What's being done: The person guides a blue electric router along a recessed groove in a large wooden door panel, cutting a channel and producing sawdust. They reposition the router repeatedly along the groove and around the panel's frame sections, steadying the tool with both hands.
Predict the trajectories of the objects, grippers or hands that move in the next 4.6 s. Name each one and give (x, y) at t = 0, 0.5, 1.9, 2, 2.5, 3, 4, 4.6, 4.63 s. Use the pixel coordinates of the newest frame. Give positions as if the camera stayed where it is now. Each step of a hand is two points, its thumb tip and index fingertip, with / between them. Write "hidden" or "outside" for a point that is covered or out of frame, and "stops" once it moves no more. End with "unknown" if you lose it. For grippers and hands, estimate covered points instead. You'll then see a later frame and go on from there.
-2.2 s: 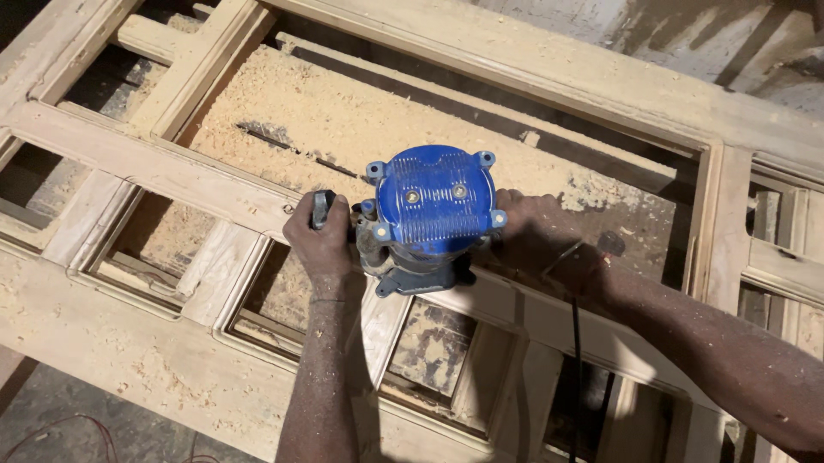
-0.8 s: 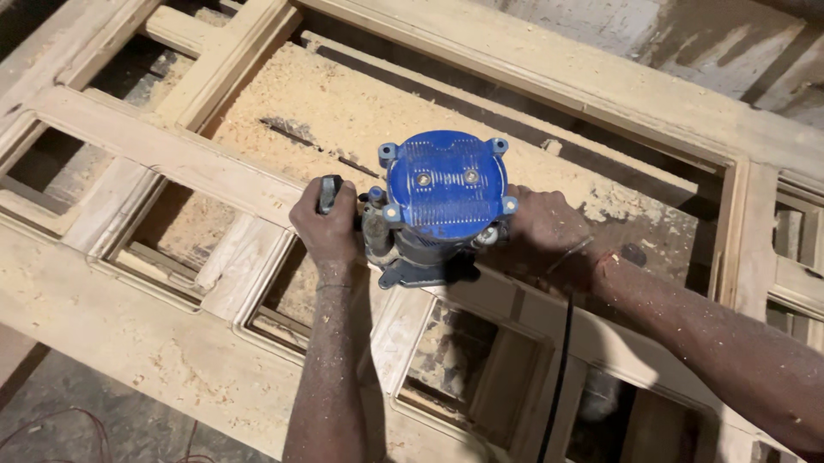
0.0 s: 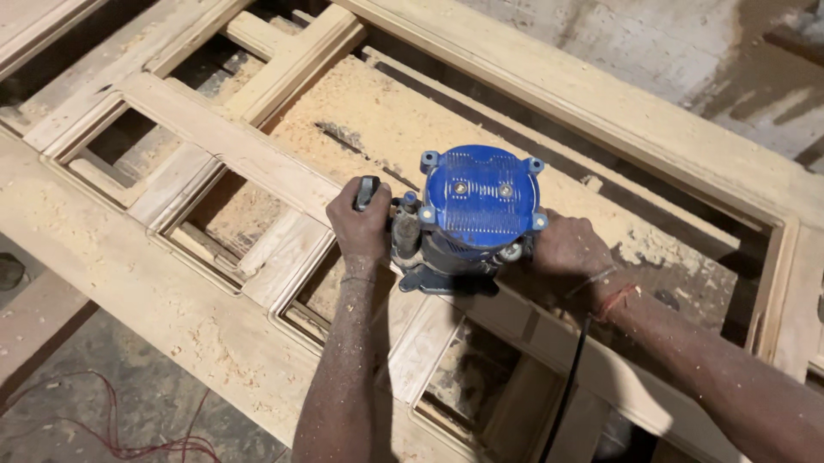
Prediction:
blue electric router: (469, 221) (463, 212) (443, 192) (442, 190) (434, 183) (424, 178) (408, 168) (397, 161) (397, 160)
left hand: (384, 186)/(383, 198) (376, 179)/(375, 192) (349, 161)/(350, 175) (348, 160)/(349, 174) (339, 154)/(342, 168) (327, 149)/(332, 164) (311, 138)/(315, 154) (301, 133)/(304, 148) (300, 131)/(303, 147)
right hand: (516, 263)/(533, 241) (519, 245)/(537, 226) (501, 237)/(523, 220) (500, 236)/(517, 213) (485, 230)/(508, 208) (473, 224)/(493, 202) (453, 221)/(475, 198) (437, 210)/(454, 187) (436, 210)/(455, 186)

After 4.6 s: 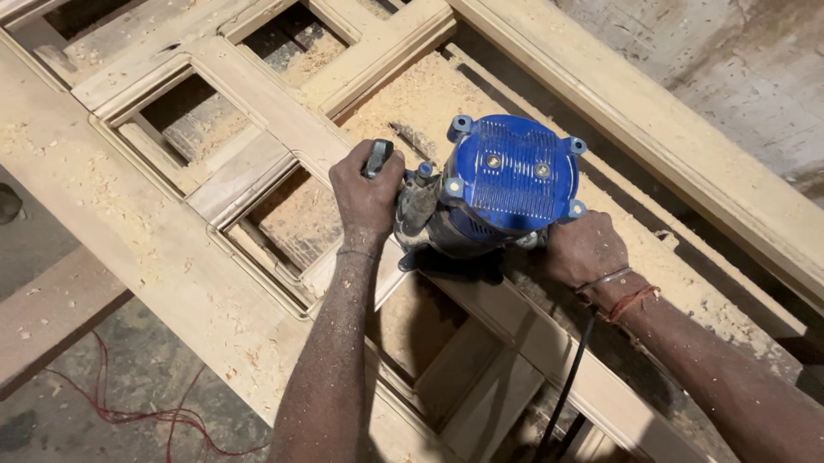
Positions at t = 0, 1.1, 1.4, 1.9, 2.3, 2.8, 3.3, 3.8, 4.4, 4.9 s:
blue electric router: (491, 199) (469, 180) (467, 174) (467, 171) (475, 178) (454, 182) (469, 200) (466, 202) (448, 197) (437, 190)
left hand: (397, 154)/(392, 168) (374, 134)/(367, 151) (368, 129)/(363, 145) (361, 122)/(357, 135) (366, 118)/(359, 130) (365, 124)/(359, 135) (374, 130)/(369, 145) (379, 134)/(370, 150) (360, 135)/(353, 143) (347, 123)/(344, 136)
right hand: (517, 257)/(540, 233) (512, 229)/(526, 216) (521, 226)/(532, 213) (514, 225)/(525, 209) (521, 233)/(504, 205) (505, 229)/(521, 210) (519, 246)/(513, 236) (511, 247)/(499, 226) (497, 239)/(504, 234) (487, 231)/(504, 227)

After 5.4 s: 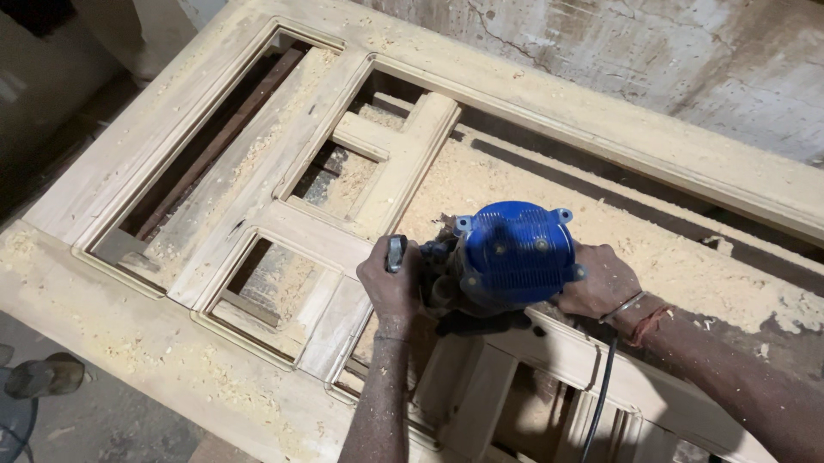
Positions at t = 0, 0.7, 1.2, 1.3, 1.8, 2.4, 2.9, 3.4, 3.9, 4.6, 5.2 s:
blue electric router: (502, 268) (487, 261) (476, 256) (473, 254) (459, 250) (445, 246) (436, 241) (429, 236) (421, 227) (410, 218) (397, 210)
left hand: (412, 241)/(404, 253) (395, 236)/(391, 245) (384, 232)/(381, 240) (382, 231)/(379, 240) (369, 227)/(370, 235) (358, 223)/(359, 231) (350, 220)/(353, 230) (343, 215)/(345, 225) (334, 209)/(335, 219) (320, 202)/(325, 212) (307, 198)/(313, 208)
right hand: (554, 288)/(566, 273) (531, 280)/(549, 264) (520, 276)/(539, 254) (520, 274)/(537, 253) (510, 270)/(525, 245) (502, 265)/(508, 238) (492, 260)/(498, 234) (485, 258)/(492, 229) (475, 250)/(485, 221) (462, 246)/(474, 216) (439, 241)/(454, 213)

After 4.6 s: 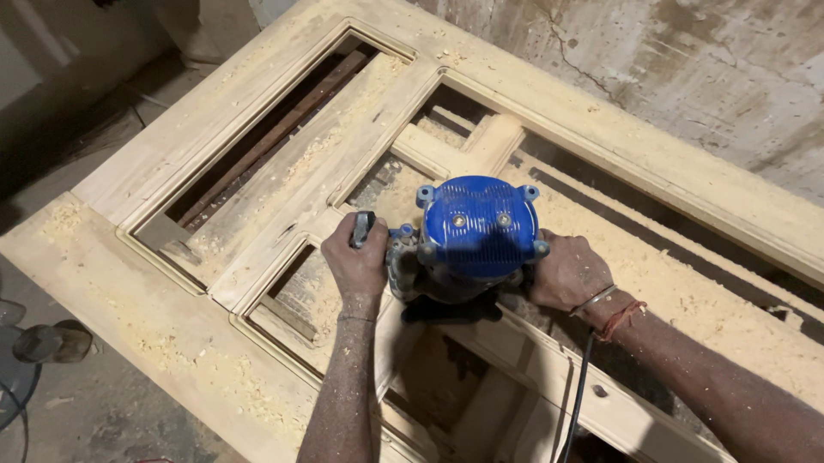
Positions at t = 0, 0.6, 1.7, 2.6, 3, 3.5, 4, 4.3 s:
blue electric router: (467, 247) (455, 237) (423, 222) (385, 214) (364, 211) (349, 204) (333, 202) (324, 198)
left hand: (379, 220)/(379, 230) (366, 214)/(368, 224) (340, 204)/(344, 214) (309, 194)/(314, 202) (295, 191)/(296, 203) (284, 185)/(283, 200) (272, 176)/(274, 187) (270, 170)/(279, 166)
right hand: (517, 283)/(532, 253) (494, 275)/(511, 247) (487, 251)/(491, 226) (445, 229)/(470, 223) (433, 240)/(455, 220) (431, 236)/(443, 224) (419, 229)/(433, 222) (418, 229)/(429, 221)

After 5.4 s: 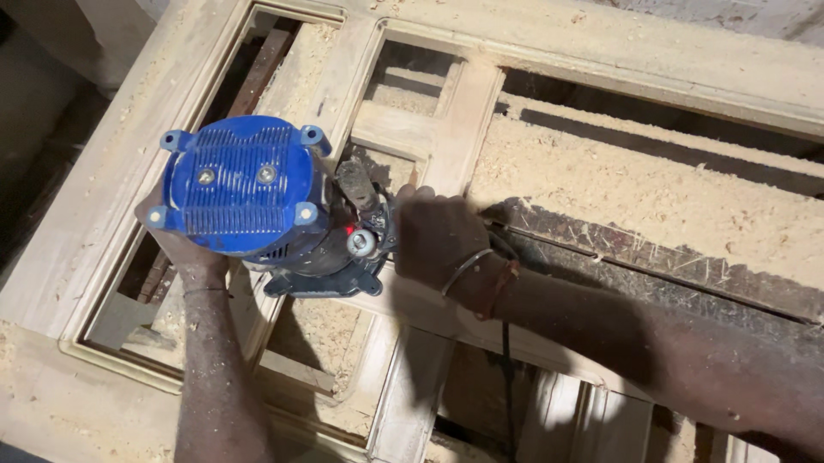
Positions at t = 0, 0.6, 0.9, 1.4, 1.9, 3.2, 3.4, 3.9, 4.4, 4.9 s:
blue electric router: (270, 208) (259, 202) (256, 197) (265, 191) (299, 189) (362, 186) (359, 192) (305, 196) (290, 195) (289, 187)
left hand: (207, 171)/(208, 166) (204, 175)/(195, 170) (203, 171)/(193, 164) (185, 164)/(190, 163) (220, 171)/(231, 179) (271, 175)/(274, 183) (265, 172)/(269, 180) (226, 168)/(229, 184) (219, 174)/(224, 182) (218, 163)/(223, 164)
right hand: (413, 234)/(418, 213) (410, 233)/(411, 201) (402, 229)/(409, 195) (409, 207)/(413, 196) (401, 191)/(421, 191) (461, 200)/(467, 182) (457, 211)/(466, 188) (402, 206)/(413, 188) (392, 195)/(405, 185) (400, 191)/(408, 179)

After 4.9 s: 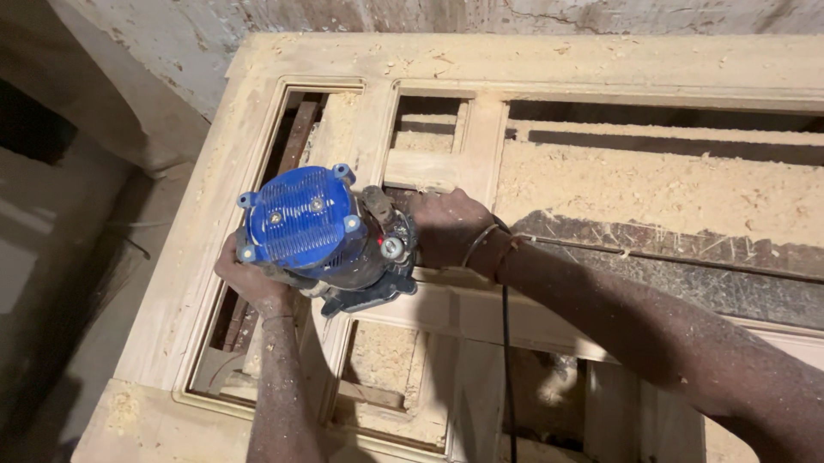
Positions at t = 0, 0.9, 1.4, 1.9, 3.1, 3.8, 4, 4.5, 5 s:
blue electric router: (321, 239) (322, 226) (329, 217) (335, 204) (337, 187) (336, 177) (337, 173) (338, 167) (344, 155)
left hand: (259, 228)/(262, 228) (261, 212)/(265, 213) (264, 205)/(268, 205) (266, 197)/(272, 196) (269, 180)/(277, 183) (272, 168)/(278, 179) (273, 164)/(278, 172) (272, 156)/(278, 162) (275, 143)/(281, 155)
right hand: (419, 227)/(425, 216) (433, 213)/(435, 207) (435, 204)/(435, 198) (433, 204)/(435, 187) (437, 199)/(441, 172) (438, 182)/(440, 161) (440, 185)/(442, 158) (446, 174)/(446, 150) (444, 169)/(445, 141)

